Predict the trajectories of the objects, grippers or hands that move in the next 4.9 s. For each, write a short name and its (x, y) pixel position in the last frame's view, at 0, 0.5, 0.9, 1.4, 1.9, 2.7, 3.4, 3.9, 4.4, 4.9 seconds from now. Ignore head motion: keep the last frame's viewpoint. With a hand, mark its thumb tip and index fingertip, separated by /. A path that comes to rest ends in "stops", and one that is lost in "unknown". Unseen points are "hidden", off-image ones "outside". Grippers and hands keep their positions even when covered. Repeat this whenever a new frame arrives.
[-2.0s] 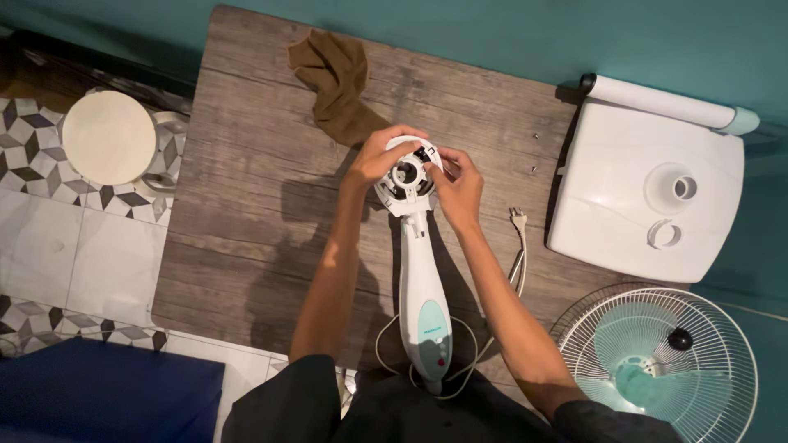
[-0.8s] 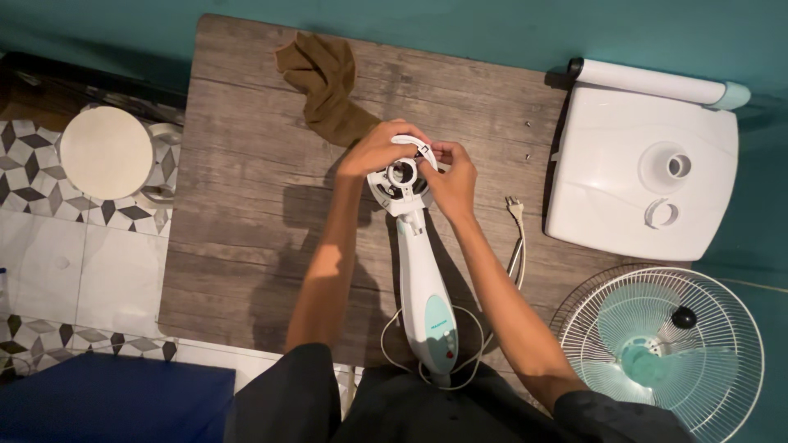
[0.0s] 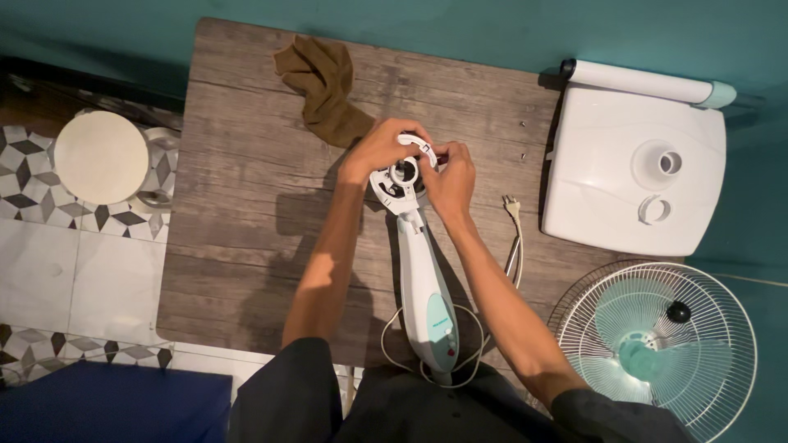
white fan motor head with control column: (416, 249) (417, 251) (419, 251) (419, 254) (422, 255) (428, 250) (434, 230) (430, 217) stops
left hand: (417, 152)/(426, 143) (413, 131)/(428, 138) (421, 122)/(428, 145) (424, 145)/(427, 148) (422, 147)/(428, 150) (431, 139)/(434, 138) (399, 147)/(394, 129) (389, 139)/(385, 119) (391, 134)/(381, 115) (391, 130)/(385, 118)
right hand: (425, 156)/(436, 153) (422, 155)/(434, 147) (423, 154)/(433, 152) (430, 158)/(437, 154) (440, 155)/(438, 156) (450, 149)/(445, 148) (456, 133)/(444, 113) (408, 110)/(403, 107) (411, 104)/(406, 101) (411, 102)/(407, 100)

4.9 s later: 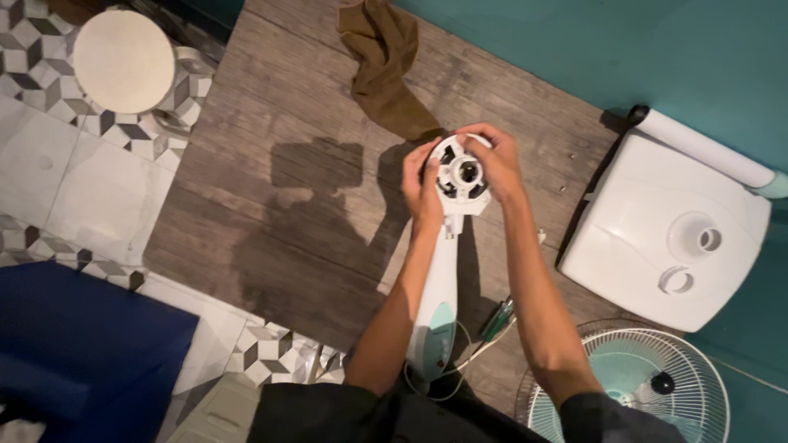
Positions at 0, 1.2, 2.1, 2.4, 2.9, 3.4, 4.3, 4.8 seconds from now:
white fan motor head with control column: (446, 249) (443, 250) (444, 251) (448, 252) (447, 253) (443, 252) (485, 354) (511, 359)
left hand: (435, 159)/(432, 145) (443, 203)/(424, 167) (444, 203)/(429, 172) (449, 206)/(431, 172) (442, 213)/(426, 191) (461, 226)/(414, 198) (463, 320)/(474, 289) (531, 342)/(571, 364)
right hand: (462, 139)/(458, 135) (465, 135)/(462, 132) (480, 137)/(472, 136) (502, 166)/(492, 152) (486, 192)/(487, 171) (481, 194)/(483, 174) (611, 439)/(614, 271) (638, 346)/(692, 270)

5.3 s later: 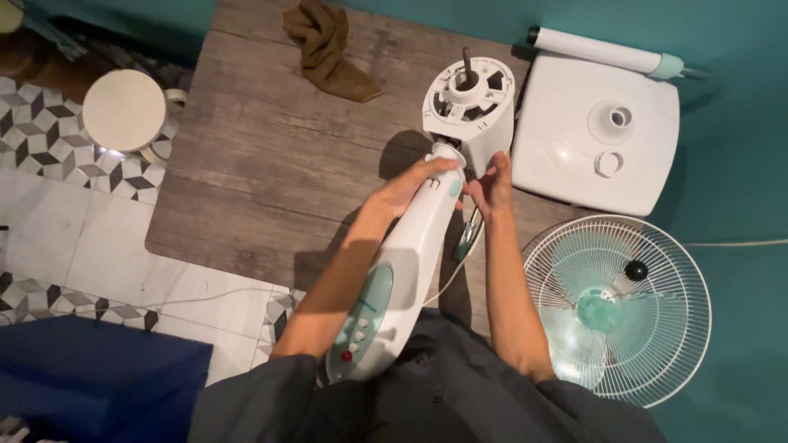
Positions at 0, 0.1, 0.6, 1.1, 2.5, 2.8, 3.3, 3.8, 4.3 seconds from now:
white fan motor head with control column: (433, 197) (433, 201) (437, 212) (432, 215) (430, 221) (432, 226) (433, 230) (427, 224) (417, 213)
left hand: (456, 164)/(463, 169) (460, 185)/(456, 168) (469, 195)/(430, 159) (458, 202)/(447, 172) (449, 215)/(426, 179) (454, 221)/(431, 194) (454, 225)/(422, 156) (451, 224)/(431, 165) (434, 210)/(444, 196)
right hand: (501, 154)/(491, 133) (499, 160)/(488, 139) (501, 174)/(470, 160) (504, 175)/(478, 163) (500, 186)/(493, 158) (498, 191)/(489, 160) (502, 197)/(481, 174) (506, 184)/(490, 161) (466, 195)/(496, 144)

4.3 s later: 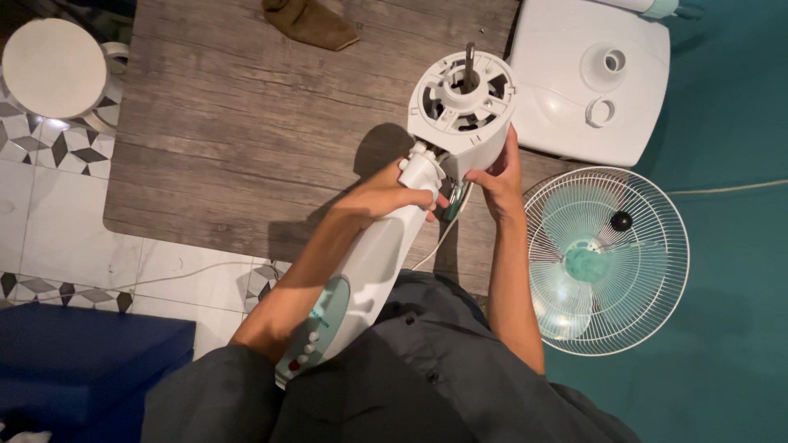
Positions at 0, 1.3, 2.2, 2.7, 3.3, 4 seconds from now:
white fan motor head with control column: (409, 199) (406, 203) (390, 193) (380, 183) (376, 185) (364, 191)
green-handled screwdriver: (456, 197) (456, 197) (456, 197) (456, 197) (469, 180) (557, 108)
left hand: (429, 200)/(439, 181) (423, 208)/(440, 188) (410, 186)/(417, 161) (401, 174)/(406, 156) (396, 179)/(397, 147) (384, 188)/(397, 162)
right hand: (463, 178)/(496, 116) (461, 185)/(492, 120) (459, 161)/(472, 117) (486, 134)/(494, 122) (450, 208)/(475, 176) (621, 126)/(598, 120)

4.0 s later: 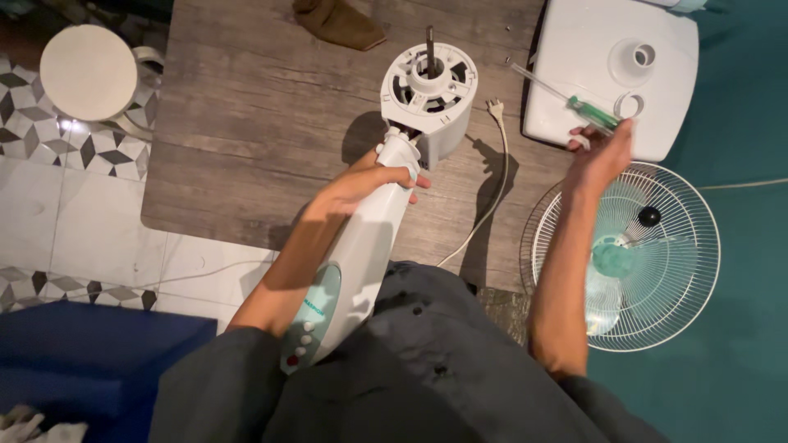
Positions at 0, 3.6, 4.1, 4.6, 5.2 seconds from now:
green-handled screwdriver: (574, 103) hidden hidden (450, 65) (475, 98)
left hand: (409, 181)/(419, 157) (406, 187)/(417, 164) (406, 187)/(420, 159) (394, 179)/(403, 151) (400, 174)/(336, 127)

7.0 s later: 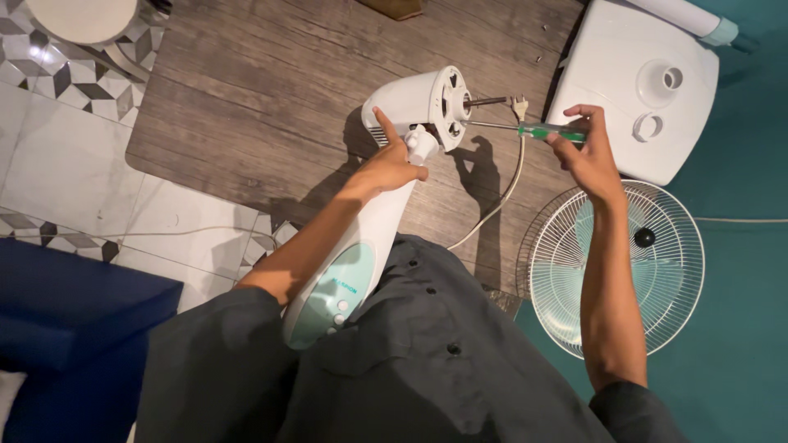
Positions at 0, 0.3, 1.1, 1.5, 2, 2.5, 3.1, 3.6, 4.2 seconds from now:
right hand: (555, 138)/(565, 124) (564, 117)/(566, 120) (561, 119)/(562, 115) (553, 129)/(558, 114) (552, 139)/(557, 123) (558, 136)/(570, 113) (555, 122)/(560, 125) stops

